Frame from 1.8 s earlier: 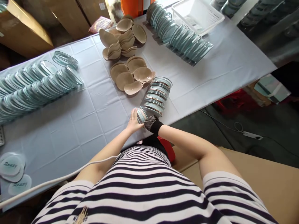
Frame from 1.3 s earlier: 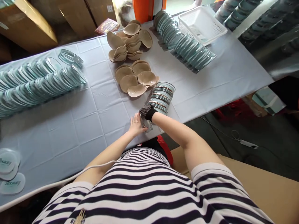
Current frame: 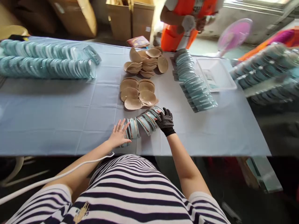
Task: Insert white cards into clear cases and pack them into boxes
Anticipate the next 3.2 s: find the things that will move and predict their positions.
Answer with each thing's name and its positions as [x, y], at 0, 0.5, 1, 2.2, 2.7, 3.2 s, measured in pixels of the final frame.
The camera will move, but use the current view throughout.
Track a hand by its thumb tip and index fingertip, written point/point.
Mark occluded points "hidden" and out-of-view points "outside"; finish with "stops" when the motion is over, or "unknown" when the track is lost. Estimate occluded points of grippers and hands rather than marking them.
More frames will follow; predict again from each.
stack of filled clear cases: [143, 123] [150, 126] [149, 126] [233, 153] outside outside
left hand: [130, 141]/[130, 124] [138, 142]/[135, 128] [140, 136]/[136, 124] unknown
right hand: [155, 118]/[159, 111] [158, 124]/[160, 115] [159, 124]/[160, 115] [243, 159]/[232, 150] outside outside

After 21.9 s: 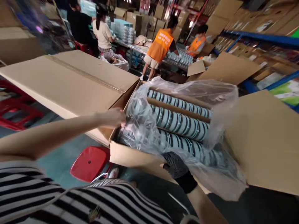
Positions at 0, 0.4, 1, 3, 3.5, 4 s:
large cardboard box of cases: [173, 134] [172, 132] [157, 130] [172, 148] [176, 150] [176, 150]
clear plastic box liner: [149, 128] [145, 126] [145, 126] hidden [173, 162] [163, 162]
left hand: [122, 124]/[122, 126] [123, 143]/[118, 138] [110, 137]/[107, 133] [107, 150]/[103, 136] [131, 125]/[129, 113] [97, 119]/[94, 107]
right hand: [163, 161]/[162, 154] [174, 161]/[172, 154] [178, 171]/[173, 160] unknown

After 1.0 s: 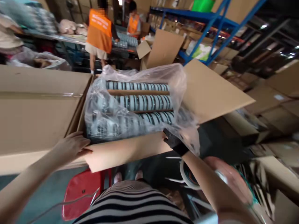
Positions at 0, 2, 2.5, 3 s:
large cardboard box of cases: [135, 118] [154, 125] [157, 125] [157, 125]
clear plastic box liner: [117, 118] hidden [159, 135] [152, 139]
left hand: [92, 151]/[85, 150] [95, 165]/[82, 155] [109, 127]/[99, 117] [59, 143]/[46, 132]

